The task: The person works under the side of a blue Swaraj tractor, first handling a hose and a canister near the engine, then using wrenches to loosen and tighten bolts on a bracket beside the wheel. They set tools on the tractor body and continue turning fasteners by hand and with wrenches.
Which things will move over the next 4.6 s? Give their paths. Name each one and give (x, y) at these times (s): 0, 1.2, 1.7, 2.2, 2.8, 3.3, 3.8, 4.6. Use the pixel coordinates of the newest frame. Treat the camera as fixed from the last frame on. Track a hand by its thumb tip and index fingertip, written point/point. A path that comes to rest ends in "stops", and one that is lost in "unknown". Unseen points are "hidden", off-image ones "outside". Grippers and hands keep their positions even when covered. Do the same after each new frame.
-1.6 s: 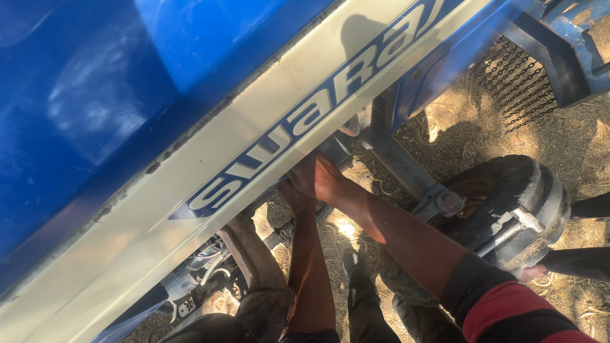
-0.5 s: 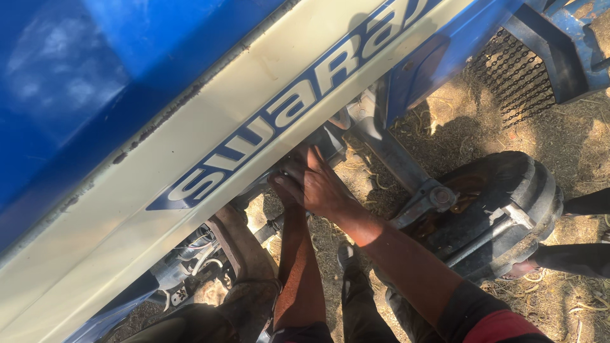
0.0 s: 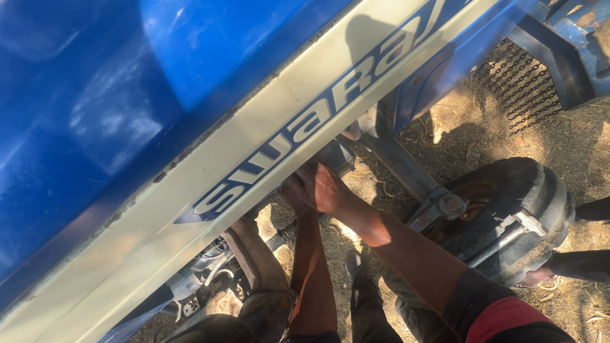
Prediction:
left hand: (305, 159)/(290, 156) (313, 160)/(297, 154) (280, 159)/(292, 153) (300, 157)/(296, 157) (304, 155)/(286, 152) (299, 155)/(291, 154) (291, 158)/(302, 156) (311, 158)/(290, 152)
right hand: (285, 178)/(284, 167) (273, 165)/(274, 162) (282, 185)/(280, 170) (286, 184)/(283, 170) (279, 168)/(276, 157) (266, 167)/(270, 163) (269, 165)/(272, 165) (268, 164)/(266, 162)

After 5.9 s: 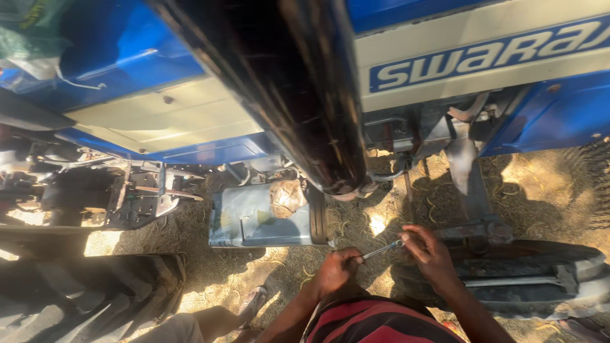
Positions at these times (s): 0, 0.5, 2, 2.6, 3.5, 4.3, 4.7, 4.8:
silver wrench: (380, 251) (264, 217) hidden hidden hidden hidden hidden hidden
small metal bolt: hidden (340, 237) (392, 230) hidden hidden hidden hidden hidden
left hand: (357, 259)/(361, 260) (275, 223)/(274, 225) (390, 232)/(392, 236) (372, 234)/(373, 234) (361, 221)/(364, 222) (362, 220)/(365, 221) (381, 198)/(378, 184) (397, 175)/(384, 152)
right hand: (406, 238)/(403, 230) (339, 242)/(340, 236) (392, 241)/(386, 248) (435, 137)/(434, 135) (433, 125)/(430, 123) (431, 125)/(428, 122) (440, 140)/(437, 139) (437, 129)/(435, 119)

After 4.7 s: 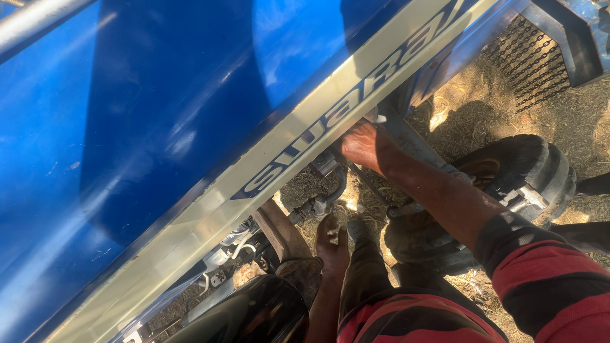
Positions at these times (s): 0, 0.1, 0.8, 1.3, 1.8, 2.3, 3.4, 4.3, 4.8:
left hand: (343, 229)/(333, 216) (343, 205)/(318, 190) (329, 149)/(314, 143) (329, 165)/(313, 151) (323, 139)/(314, 138) (326, 154)/(309, 149) (332, 201)/(322, 186) (311, 158)/(309, 156) (301, 164)/(297, 159)
right hand: (360, 145)/(357, 144) (350, 139)/(343, 130) (338, 162)/(341, 165) (347, 161)/(346, 161) (349, 150)/(349, 146) (348, 157)/(348, 153) (349, 159)/(348, 155) (376, 174)/(375, 171) (346, 164)/(347, 162)

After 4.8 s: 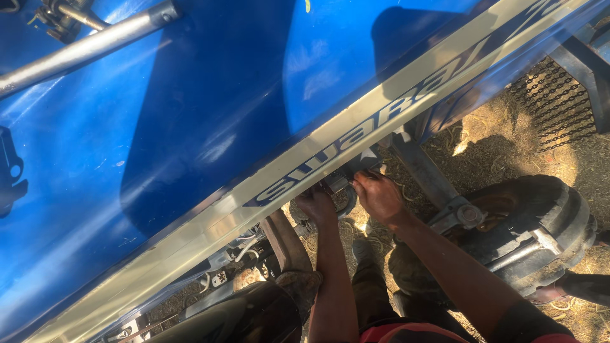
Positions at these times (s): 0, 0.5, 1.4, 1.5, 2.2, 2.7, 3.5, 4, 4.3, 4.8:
left hand: (314, 178)/(310, 173) (321, 177)/(317, 173) (320, 174)/(316, 170) (322, 173)/(317, 170) (322, 180)/(325, 173) (316, 175)/(318, 172) (315, 174)/(311, 171) (318, 179)/(316, 173) (318, 181)/(315, 172) (326, 175)/(328, 171)
right hand: (357, 184)/(358, 182) (347, 186)/(347, 179) (350, 191)/(346, 182) (342, 191)/(341, 184) (351, 173)/(350, 174) (351, 163)/(341, 155) (349, 176)/(350, 179) (346, 173)/(345, 169) (349, 174)/(349, 166) (352, 179)/(353, 173)

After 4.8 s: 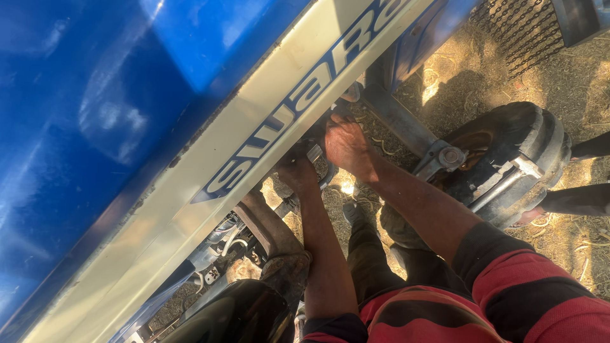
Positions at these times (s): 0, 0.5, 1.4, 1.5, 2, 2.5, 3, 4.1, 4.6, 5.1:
silver wrench: hidden hidden hidden hidden (252, 308) (276, 321) (298, 322) (343, 129) (342, 123) (341, 119)
left hand: (299, 146)/(299, 142) (300, 153)/(297, 142) (360, 216)/(358, 203) (370, 252)/(369, 240) (269, 323)/(256, 326) (286, 336)/(285, 329) (309, 335)/(307, 324) (308, 136)/(302, 146) (306, 134)/(295, 136) (309, 137)/(297, 133)
right hand: (327, 145)/(327, 139) (323, 132)/(318, 133) (327, 132)/(331, 132) (327, 131)/(332, 131) (325, 130)/(329, 130) (333, 139)/(325, 129) (346, 158)/(345, 154) (358, 124)/(352, 118) (352, 123)/(351, 108) (343, 126)/(340, 81)

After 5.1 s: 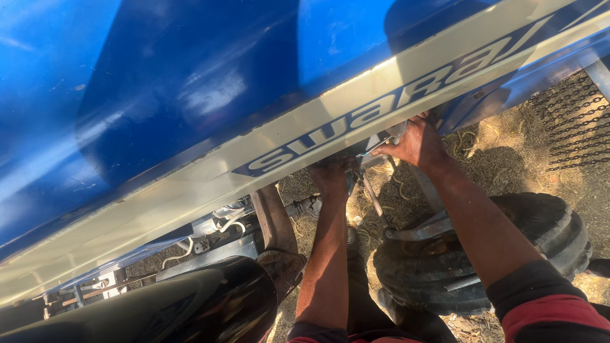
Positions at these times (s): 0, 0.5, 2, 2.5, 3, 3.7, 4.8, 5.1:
silver wrench: (376, 148) (374, 144) (370, 165) (376, 158) (369, 186) (376, 160) (389, 164) (377, 155)
left hand: (340, 153)/(330, 146) (338, 154)/(327, 145) (337, 155)/(327, 151) (340, 157)/(337, 157) (359, 159)/(359, 158) (357, 151)/(355, 147) (345, 149)/(348, 147) (345, 150)/(342, 146)
right hand: (374, 154)/(387, 113) (373, 150)/(385, 112) (373, 167)/(395, 160) (392, 150)/(406, 147) (442, 222)/(445, 228) (448, 238)/(451, 249) (409, 167)/(414, 161) (396, 154)/(400, 146)

